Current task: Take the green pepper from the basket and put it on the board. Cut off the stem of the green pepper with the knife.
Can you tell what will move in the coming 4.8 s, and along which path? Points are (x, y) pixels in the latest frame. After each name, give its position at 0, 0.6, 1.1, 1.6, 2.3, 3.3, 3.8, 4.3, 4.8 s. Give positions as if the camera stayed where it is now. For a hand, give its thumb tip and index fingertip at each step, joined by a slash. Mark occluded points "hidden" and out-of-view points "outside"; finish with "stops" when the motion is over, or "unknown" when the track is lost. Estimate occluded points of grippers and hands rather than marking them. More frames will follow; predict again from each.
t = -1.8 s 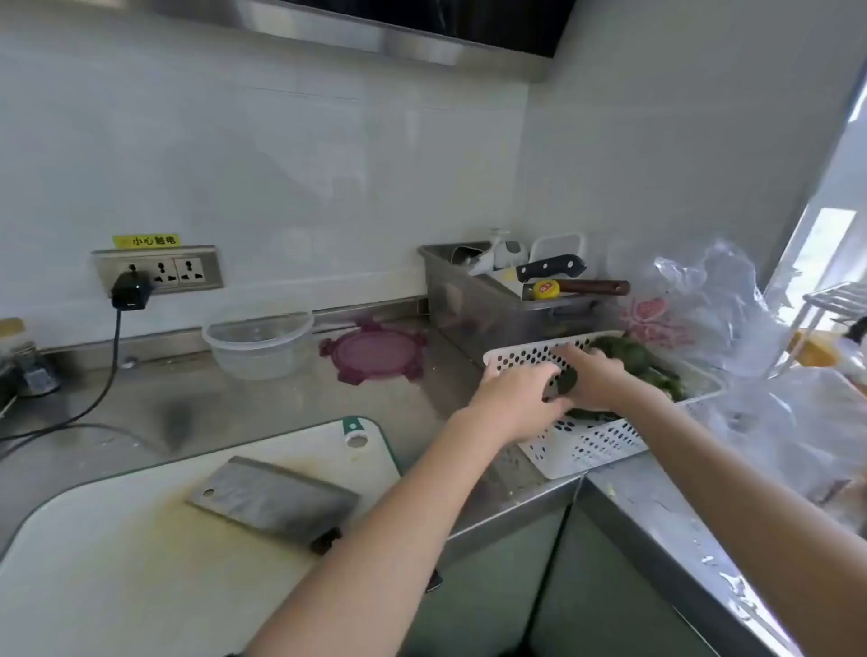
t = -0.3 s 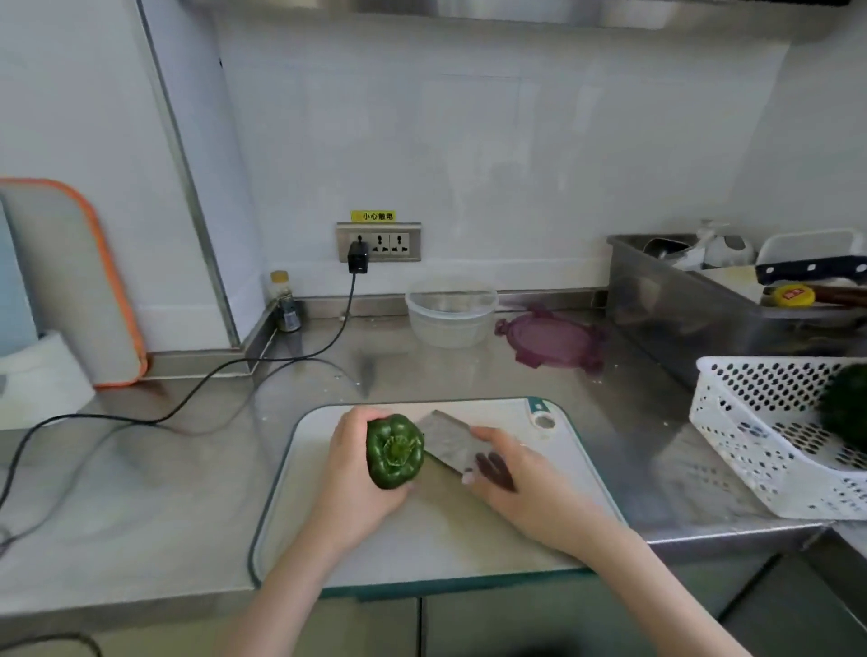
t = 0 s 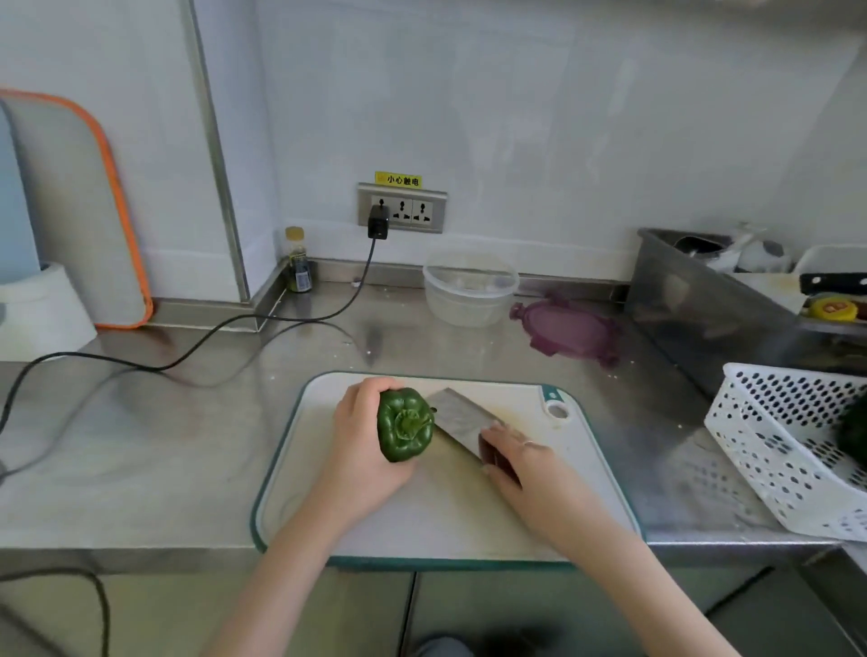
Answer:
green bell pepper: (404, 424) (435, 413) (448, 418) (443, 416) (441, 413) (432, 409) stops
steel cleaver with black handle: (477, 431) (566, 424) (550, 466) (538, 473) (536, 465) (512, 461) (497, 458) (485, 436) (514, 455)
left hand: (417, 455)/(406, 390) (458, 447)/(428, 380) (448, 446)/(438, 391) (466, 452)/(438, 388) (458, 451)/(432, 390) (457, 446)/(422, 385) (455, 446)/(420, 384) (455, 443)/(420, 389) (449, 443)/(419, 385)
right hand: (480, 452)/(476, 416) (589, 397)/(589, 411) (577, 440)/(584, 461) (565, 448)/(577, 469) (546, 439)/(562, 447) (553, 451)/(562, 453) (517, 435)/(529, 445) (522, 447)/(532, 448) (547, 444)/(553, 442)

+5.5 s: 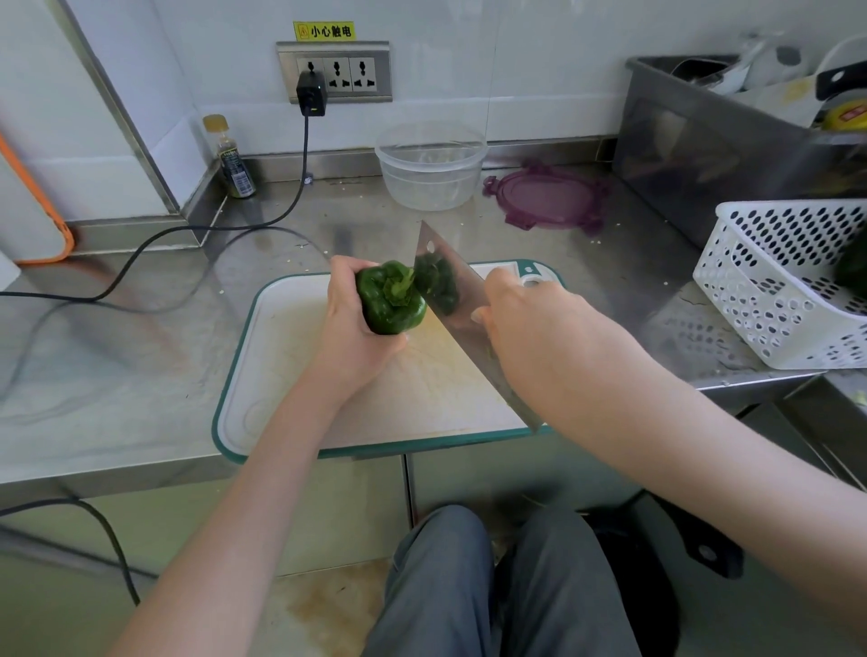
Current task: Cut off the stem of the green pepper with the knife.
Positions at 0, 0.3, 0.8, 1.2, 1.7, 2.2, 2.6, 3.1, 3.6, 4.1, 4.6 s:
green bell pepper: (390, 298) (390, 298) (384, 297) (388, 295) (397, 298) (404, 317) (393, 322) (389, 323) (385, 320) stops
steel cleaver with black handle: (475, 333) (468, 329) (456, 330) (469, 325) (508, 290) (533, 350) (531, 375) (493, 374) (485, 367) (475, 364) (498, 359)
left hand: (408, 327)/(378, 274) (415, 327)/(377, 276) (407, 328)/(369, 277) (418, 327)/(369, 276) (438, 333)/(376, 271) (427, 358)/(388, 255) (431, 370)/(393, 281) (425, 367)/(388, 291) (423, 360)/(380, 291) stops
right hand: (499, 308)/(509, 305) (469, 292)/(485, 302) (466, 310)/(479, 310) (482, 294)/(493, 299) (522, 250)/(542, 265) (541, 300)/(579, 334) (532, 323)/(580, 360) (501, 330)/(538, 359) (496, 325)/(526, 351) (479, 319)/(505, 344) (480, 296)/(513, 323)

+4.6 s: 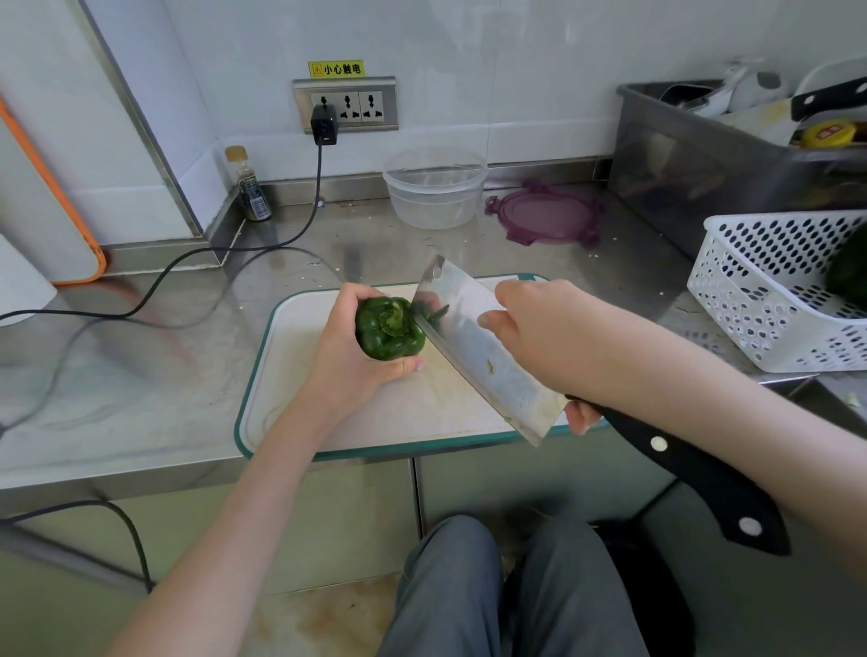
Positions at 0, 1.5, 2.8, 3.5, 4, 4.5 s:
steel cleaver with black handle: (499, 362) (504, 343) (499, 350) (491, 333) (482, 359) (493, 351)
left hand: (425, 367)/(386, 307) (423, 366)/(384, 307) (422, 364)/(384, 308) (412, 361)/(385, 302) (402, 359)/(377, 300) (403, 363)/(383, 304)
right hand: (481, 305)/(511, 328) (485, 290)/(510, 309) (467, 293)/(503, 314) (489, 292)/(514, 306) (489, 332)/(504, 334) (484, 305)/(510, 321)

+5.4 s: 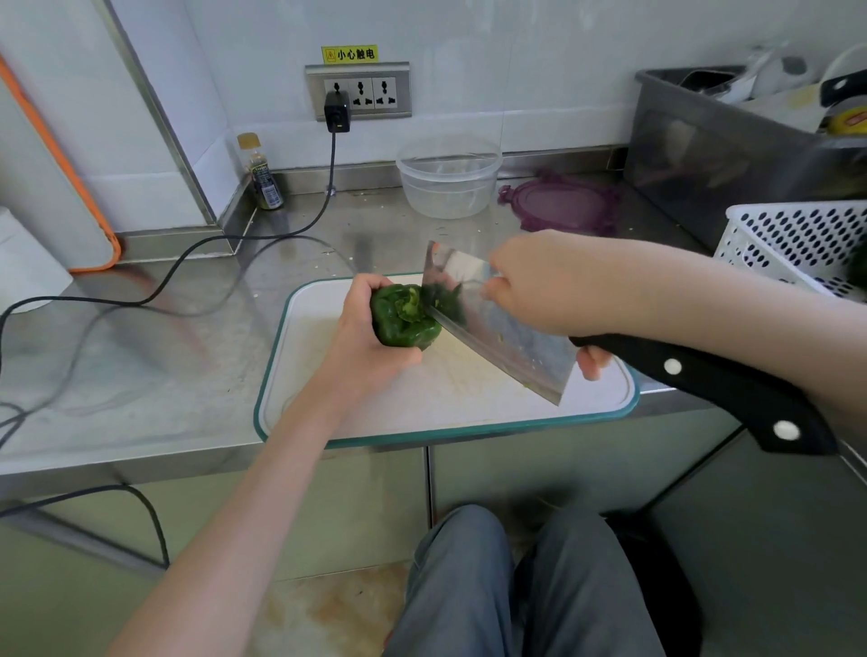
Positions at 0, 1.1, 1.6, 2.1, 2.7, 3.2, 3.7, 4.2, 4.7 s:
green bell pepper: (404, 317) (403, 319) (410, 320) (392, 333) (393, 325) (392, 323) (392, 321) (388, 318) (382, 319)
steel cleaver with black handle: (512, 333) (498, 353) (541, 334) (542, 323) (519, 337) (498, 340) (488, 344) (481, 346) (490, 354)
left hand: (420, 350)/(399, 297) (424, 350)/(392, 298) (439, 353)/(401, 288) (414, 385)/(395, 282) (421, 369)/(387, 290) (419, 364)/(385, 294) (420, 358)/(386, 297) (414, 356)/(377, 300) (412, 354)/(373, 303)
right hand: (485, 282)/(514, 302) (502, 323)/(520, 324) (508, 279)/(557, 294) (515, 268)/(558, 297) (501, 303)/(551, 317) (483, 302)/(525, 319) (470, 309)/(508, 321) (468, 313)/(508, 327) (465, 316)/(483, 331)

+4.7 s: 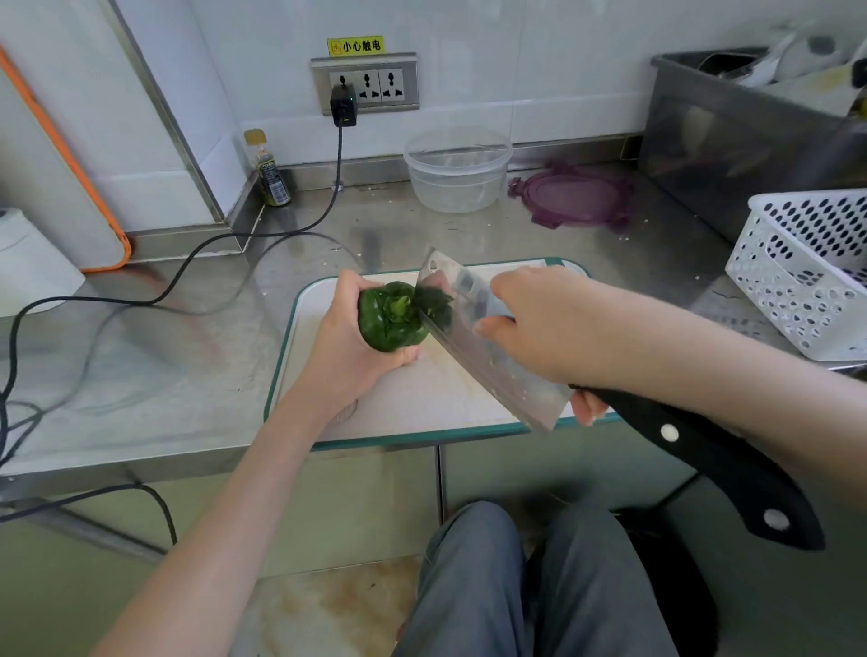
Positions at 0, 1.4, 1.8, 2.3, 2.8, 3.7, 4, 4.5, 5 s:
green bell pepper: (392, 317) (371, 342) (396, 323) (393, 321) (393, 316) (377, 321) (384, 321) stops
steel cleaver with black handle: (503, 354) (516, 355) (522, 346) (494, 341) (488, 338) (471, 354) (484, 357) (498, 355) (519, 359)
left hand: (421, 352)/(382, 300) (406, 394)/(370, 312) (434, 370)/(386, 300) (427, 356)/(380, 309) (423, 358)/(371, 315) (413, 355)/(379, 298) (421, 356)/(383, 297) (417, 362)/(379, 299) (417, 372)/(382, 304)
right hand: (476, 314)/(495, 330) (481, 310)/(537, 325) (491, 307)/(541, 318) (473, 307)/(513, 324) (469, 307)/(498, 313) (454, 311)/(475, 316) (463, 315)/(490, 323) (457, 319)/(500, 330) (474, 324)/(522, 331)

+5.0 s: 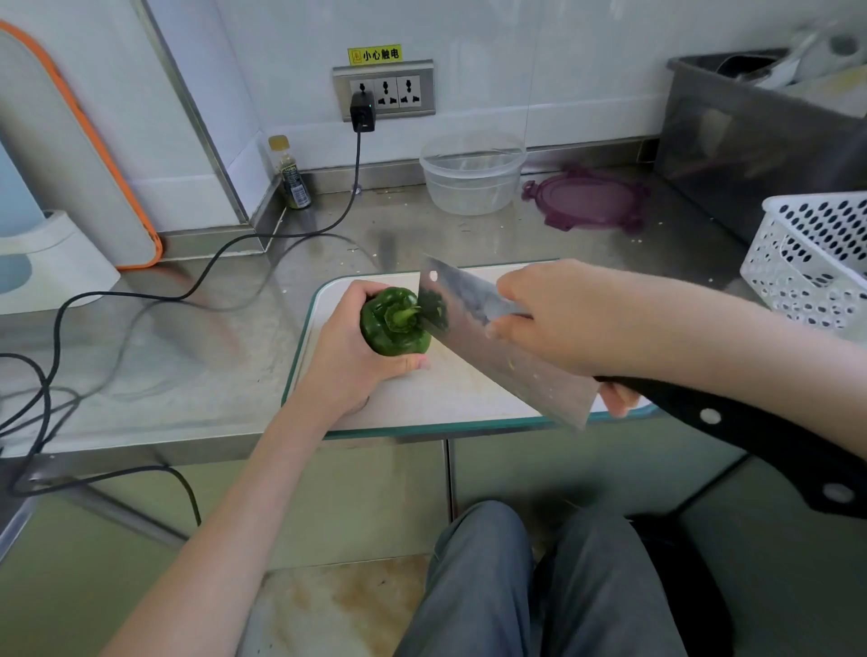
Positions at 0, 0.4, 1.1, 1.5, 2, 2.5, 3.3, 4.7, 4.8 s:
green bell pepper: (394, 322) (392, 324) (392, 321) (392, 322) (388, 320) (390, 321) (435, 296) (437, 303) (437, 304)
steel cleaver with black handle: (522, 352) (511, 335) (483, 354) (491, 350) (494, 345) (552, 326) hidden (541, 328) (541, 328)
left hand: (426, 367)/(394, 301) (424, 370)/(393, 301) (423, 365)/(391, 299) (422, 367)/(390, 301) (421, 362)/(386, 296) (427, 361)/(395, 288) (464, 335)/(453, 270) (461, 343)/(431, 291) (461, 343)/(430, 292)
right hand: (480, 319)/(524, 325) (467, 300)/(517, 303) (451, 317)/(482, 321) (460, 313)/(502, 324) (468, 312)/(514, 321) (553, 298)/(577, 314) (429, 305)/(411, 240) (438, 312)/(419, 268) (436, 313)/(423, 271)

